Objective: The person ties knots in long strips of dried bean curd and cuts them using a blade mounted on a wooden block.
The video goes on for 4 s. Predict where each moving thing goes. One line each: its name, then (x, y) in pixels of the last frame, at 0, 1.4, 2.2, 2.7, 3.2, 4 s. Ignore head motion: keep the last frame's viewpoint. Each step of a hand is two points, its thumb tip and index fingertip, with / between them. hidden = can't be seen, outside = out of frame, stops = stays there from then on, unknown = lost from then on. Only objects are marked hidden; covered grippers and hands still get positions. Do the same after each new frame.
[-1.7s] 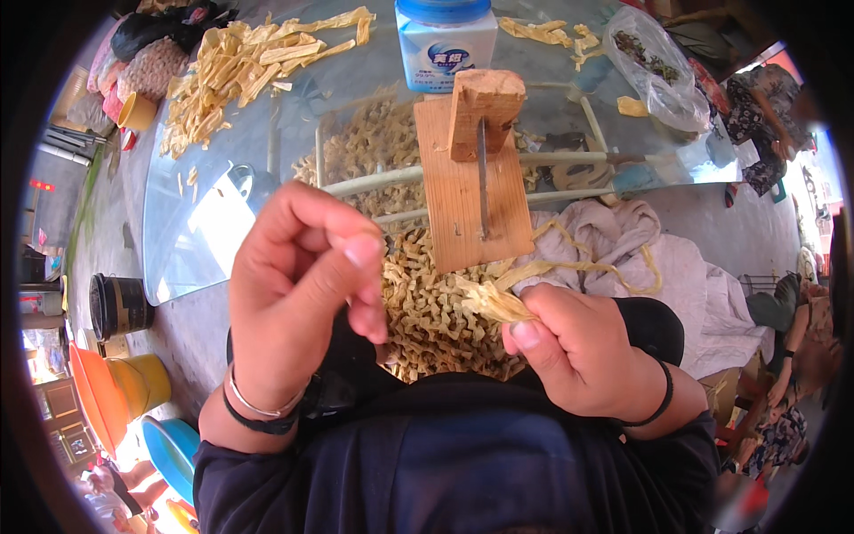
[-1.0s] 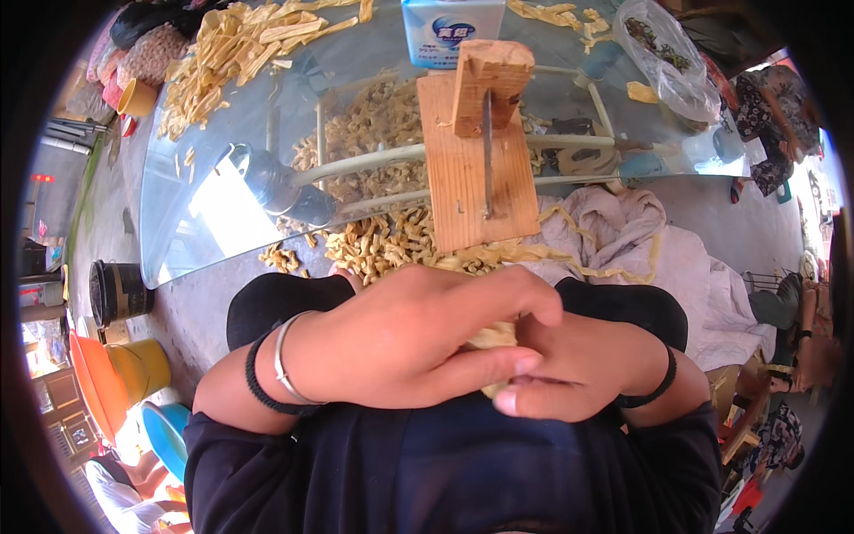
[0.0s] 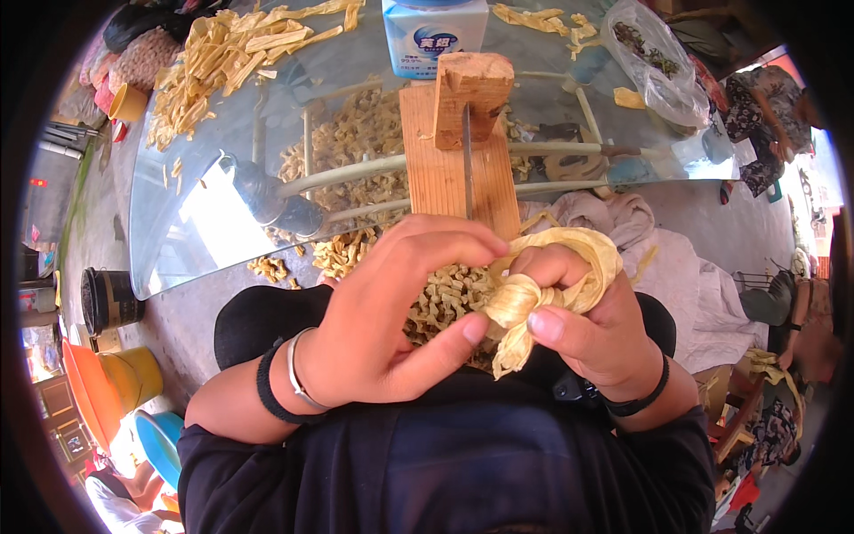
long dried bean curd strip: (560, 243) (514, 294) (511, 303) (436, 276) (517, 275) (474, 186)
left hand: (479, 325)/(492, 267) (483, 367)/(466, 256) (475, 319)/(459, 289) (439, 311)/(425, 209) (484, 304)/(483, 233) (453, 180)/(436, 176)
right hand: (522, 319)/(508, 307) (515, 291)/(523, 287) (514, 300)/(523, 305) (486, 347)/(515, 338) (479, 315)/(480, 268) (491, 172)/(496, 166)

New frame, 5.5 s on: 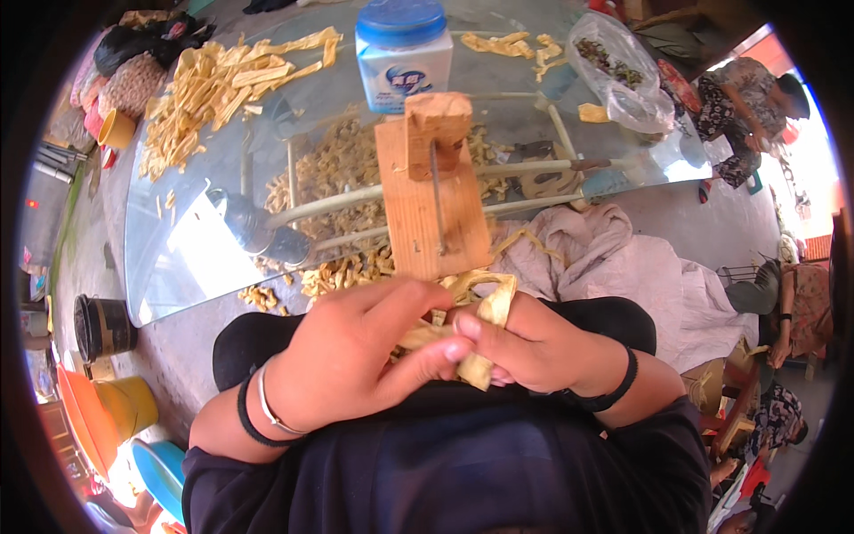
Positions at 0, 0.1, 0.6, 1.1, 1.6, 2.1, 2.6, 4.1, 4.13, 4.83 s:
long dried bean curd strip: (491, 318) (473, 291) (548, 334) (530, 327) (517, 297) (553, 293) (473, 304) (457, 262) (457, 261) (486, 305)
left hand: (458, 353)/(440, 308) (439, 324)/(420, 300) (440, 335)/(449, 275) (453, 331)/(433, 269) (403, 336)/(392, 342) (419, 332)/(440, 292) (393, 336)/(381, 308) (431, 275)/(445, 257) (432, 275)/(440, 242) (467, 332)/(459, 266)
right hand: (456, 324)/(460, 373) (459, 295)/(441, 323) (466, 357)/(474, 321) (455, 330)/(512, 292) (505, 298)/(529, 284) (478, 305)/(503, 318) (500, 284)/(506, 309) (419, 310)/(415, 266) (422, 311)/(418, 271) (461, 355)/(464, 384)

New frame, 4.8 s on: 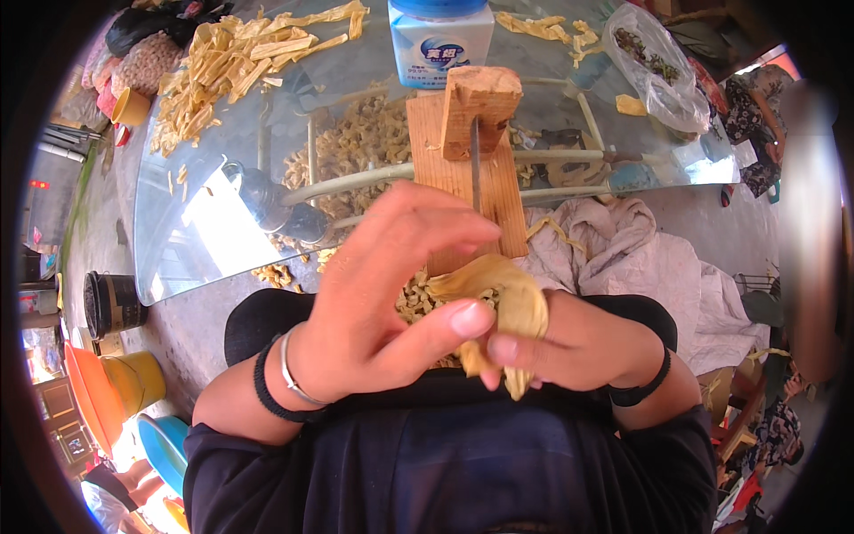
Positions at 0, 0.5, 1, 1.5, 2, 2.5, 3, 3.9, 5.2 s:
long dried bean curd strip: (518, 300) (581, 274) (574, 289) (601, 300) (577, 311) (512, 294) (472, 319) (441, 188) (467, 349)
left hand: (502, 331)/(496, 259) (470, 350)/(473, 301) (484, 319)/(479, 263) (478, 319)/(458, 317) (462, 337)/(486, 288) (441, 312)/(422, 263) (461, 329)/(470, 275) (425, 190)/(416, 180) (482, 381)/(507, 337)
right hand: (490, 353)/(489, 382) (517, 334)/(516, 308) (499, 283)/(513, 269) (524, 288)/(518, 237) (482, 322)/(517, 312) (555, 276)/(553, 295) (512, 291)/(521, 310) (505, 200)/(512, 188) (475, 443)/(491, 421)

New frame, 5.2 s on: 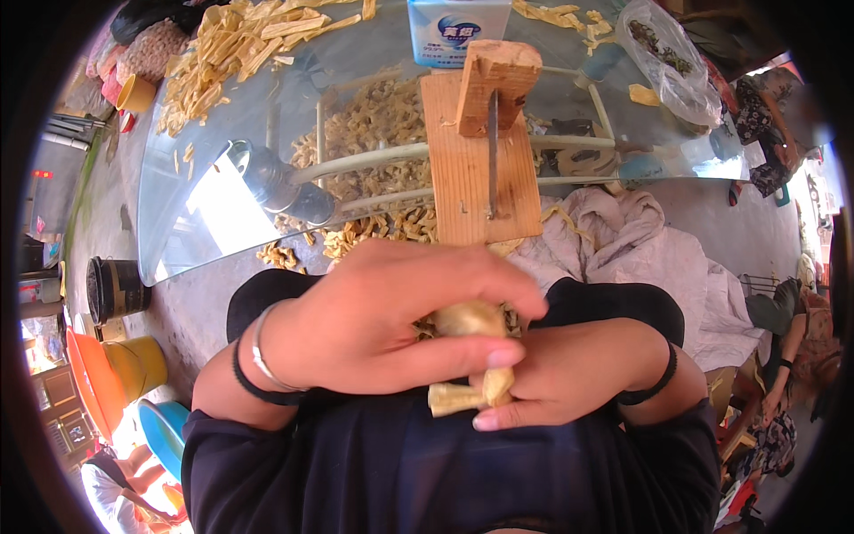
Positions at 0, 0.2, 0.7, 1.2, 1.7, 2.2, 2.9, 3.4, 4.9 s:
long dried bean curd strip: (480, 327) (514, 318) (589, 214) (580, 253) (588, 232) (589, 202) (595, 226) (481, 282) (462, 168)
left hand: (497, 359)/(524, 314) (495, 374)/(483, 272) (502, 333)/(511, 255) (484, 314)/(491, 227) (479, 300)/(462, 251) (462, 322)/(437, 294) (474, 341)/(469, 298) (467, 346)/(447, 244) (449, 161)/(443, 154)
right hand: (485, 427)/(499, 405) (494, 350)/(490, 376) (541, 331)/(547, 286) (499, 295)/(519, 279) (491, 287)/(531, 260) (554, 244)/(541, 245) (582, 263)/(557, 296) (459, 336)/(490, 354) (527, 173)/(532, 166)

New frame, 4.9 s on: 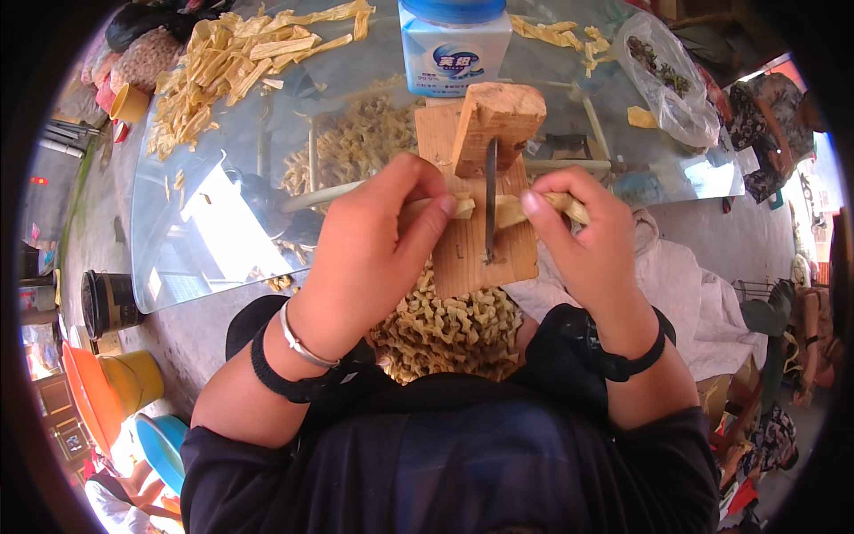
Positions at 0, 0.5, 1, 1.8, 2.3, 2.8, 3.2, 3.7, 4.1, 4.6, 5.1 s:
long dried bean curd strip: (458, 208) (540, 320) (490, 404) (599, 377) (570, 377) (539, 341) (575, 364) (469, 325) (500, 345) (491, 202) (492, 254)
left hand: (444, 201)/(438, 193) (514, 361)/(521, 279) (478, 393)/(498, 312) (484, 389)/(493, 337) (504, 380)/(497, 353) (440, 355)/(412, 358) (486, 389)/(493, 341) (441, 349)/(416, 296) (481, 374)/(497, 298) (456, 210)/(443, 211) (441, 256)/(452, 201)
right hand: (523, 212)/(529, 203) (488, 341)/(485, 303) (487, 437)/(499, 414) (521, 414)/(525, 372) (486, 342)/(538, 319) (532, 349)/(550, 336) (513, 353)/(527, 360) (492, 309)/(504, 369) (499, 395)/(502, 310) (527, 186)/(539, 175) (487, 330)/(482, 268)

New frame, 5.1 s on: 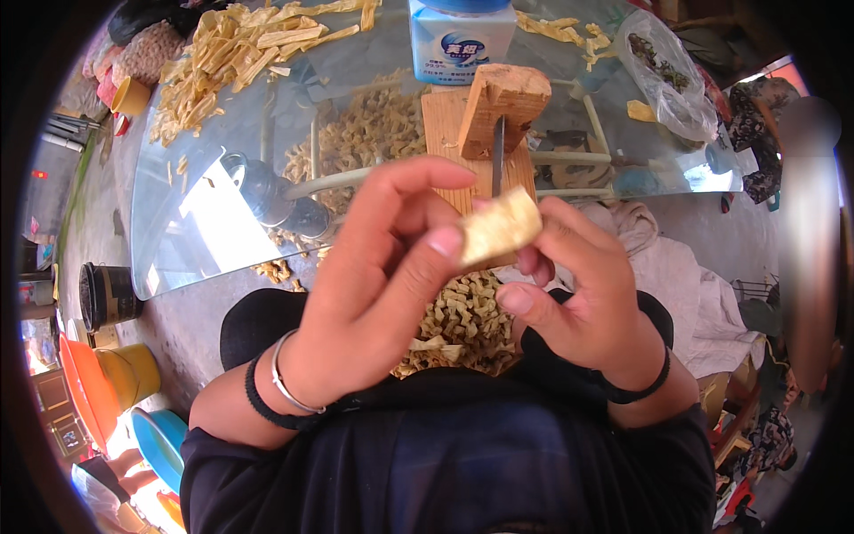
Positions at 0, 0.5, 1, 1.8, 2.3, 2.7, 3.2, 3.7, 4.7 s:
long dried bean curd strip: (498, 230) (505, 295) (505, 283) (583, 298) (570, 352) (579, 332) (587, 318) (582, 299) (501, 313)
left hand: (447, 229)/(458, 178) (453, 292)/(461, 246) (433, 418)/(456, 267) (487, 355)/(484, 348) (473, 356)/(478, 297) (510, 366)/(523, 347) (490, 342)/(463, 336) (488, 351)/(486, 275) (486, 349)/(469, 288)
right hand: (492, 307)/(487, 245) (598, 238)/(564, 227) (457, 437)/(467, 434) (509, 326)/(493, 309) (498, 372)/(518, 335) (498, 325)/(541, 300) (547, 302)/(529, 285) (543, 281)/(543, 309) (517, 378)/(518, 300)

